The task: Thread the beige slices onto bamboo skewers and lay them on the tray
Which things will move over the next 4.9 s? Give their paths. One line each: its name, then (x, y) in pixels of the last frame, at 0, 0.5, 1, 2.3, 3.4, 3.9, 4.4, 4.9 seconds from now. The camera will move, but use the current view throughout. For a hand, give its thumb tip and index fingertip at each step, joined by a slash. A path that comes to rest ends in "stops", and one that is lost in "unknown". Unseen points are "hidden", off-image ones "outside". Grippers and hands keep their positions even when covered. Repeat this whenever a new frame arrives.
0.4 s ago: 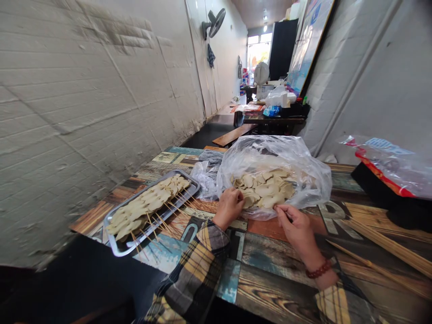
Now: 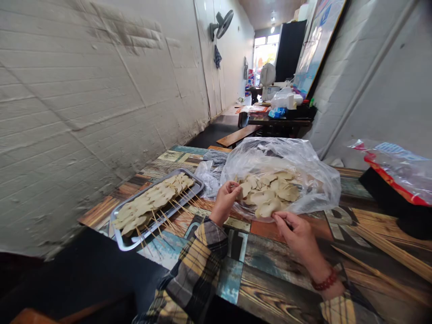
right hand: (275, 217)/(271, 220) (271, 223)/(266, 226) (269, 223)/(265, 227) (270, 223)/(265, 225) (268, 222)/(265, 224) stops

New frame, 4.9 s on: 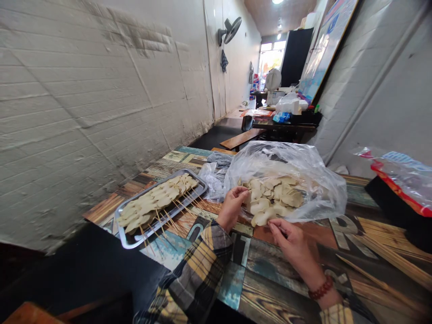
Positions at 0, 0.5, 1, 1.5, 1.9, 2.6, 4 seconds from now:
bamboo skewer with beige slices: (261, 211) (259, 210) (256, 210) (257, 209) (258, 208) (260, 202) (261, 201)
left hand: (251, 192)/(248, 193) (252, 194)/(251, 194) (249, 193)/(248, 194) (253, 195)/(252, 197) (255, 195)/(253, 198) (263, 201)/(261, 192) (265, 201)/(265, 199)

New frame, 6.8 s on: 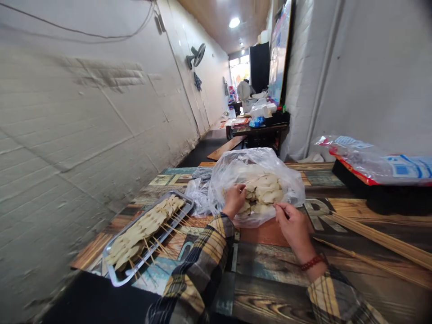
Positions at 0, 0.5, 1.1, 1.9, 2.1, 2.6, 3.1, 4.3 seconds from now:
bamboo skewer with beige slices: (268, 193) (268, 190) (251, 201) (241, 218) stops
beige slice: hidden hidden (236, 204) (224, 199) stops
left hand: (246, 191)/(249, 189) (250, 189)/(251, 188) (236, 199)/(232, 200) (223, 199)/(220, 198) (223, 199)/(220, 199) (226, 200)/(223, 201) (226, 200)/(223, 197) (227, 202)/(225, 201)
right hand: (276, 205)/(273, 209) (276, 204)/(271, 208) (263, 217)/(260, 220) (254, 233)/(253, 236) stops

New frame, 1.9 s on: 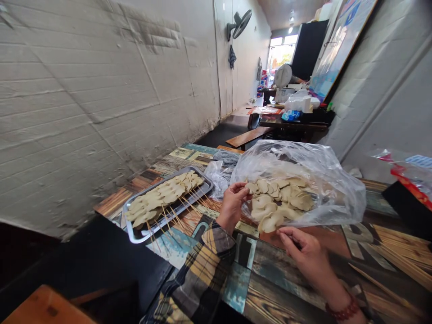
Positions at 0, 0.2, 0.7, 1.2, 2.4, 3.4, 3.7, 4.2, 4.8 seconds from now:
beige slice: (251, 188) (251, 188) (253, 189) (254, 189) (254, 190) (256, 193) (257, 192) (259, 196) (260, 198)
left hand: (252, 188)/(246, 186) (252, 188)/(246, 187) (254, 191)/(249, 190) (254, 191)/(249, 186) (254, 192)/(251, 191) (259, 194)/(255, 195) (258, 193)/(255, 193) (261, 195)/(258, 196) (263, 195)/(258, 197)

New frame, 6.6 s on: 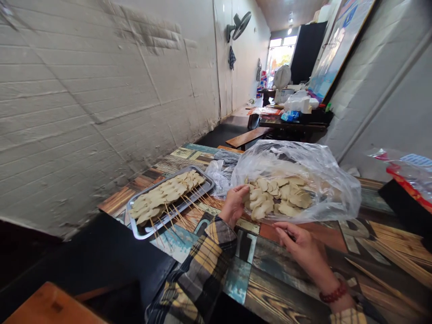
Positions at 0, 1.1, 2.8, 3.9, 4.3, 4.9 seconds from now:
bamboo skewer with beige slices: (259, 203) (254, 192) (193, 174) stops
thin bamboo skewer: hidden hidden hidden outside (418, 299) (350, 262)
left hand: (253, 187)/(253, 189) (253, 190)/(256, 193) (251, 187)/(252, 189) (256, 196)/(258, 198) (260, 191)/(255, 191) (292, 225)/(292, 225)
right hand: (277, 228)/(272, 228) (276, 227)/(277, 224) (219, 208)/(213, 204) (368, 274)/(363, 270) (360, 258)/(348, 249) (316, 242)/(305, 238)

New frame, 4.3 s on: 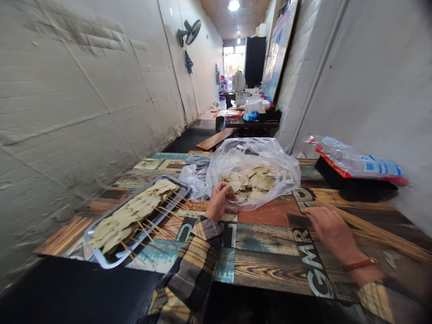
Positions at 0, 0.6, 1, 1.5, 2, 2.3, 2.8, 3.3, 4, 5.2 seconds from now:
thin bamboo skewer: (337, 229) (301, 221) (289, 215) (303, 219) (302, 203) (295, 181) (263, 206) (252, 207) stops
left hand: (231, 185)/(228, 187) (259, 207)/(260, 206) (259, 208)/(258, 212) (236, 189)/(234, 194) (241, 190)/(240, 196) (245, 192)/(242, 198) (238, 190)/(234, 179) (234, 187)/(235, 184) (236, 187)/(236, 185) (241, 191)/(239, 189)
right hand: (307, 216)/(300, 213) (279, 215)/(271, 214) (269, 212)/(267, 213) (301, 219)/(297, 218) (282, 203)/(277, 193) (282, 182)/(278, 178) (259, 199)/(252, 199) (254, 211)/(244, 202) stops

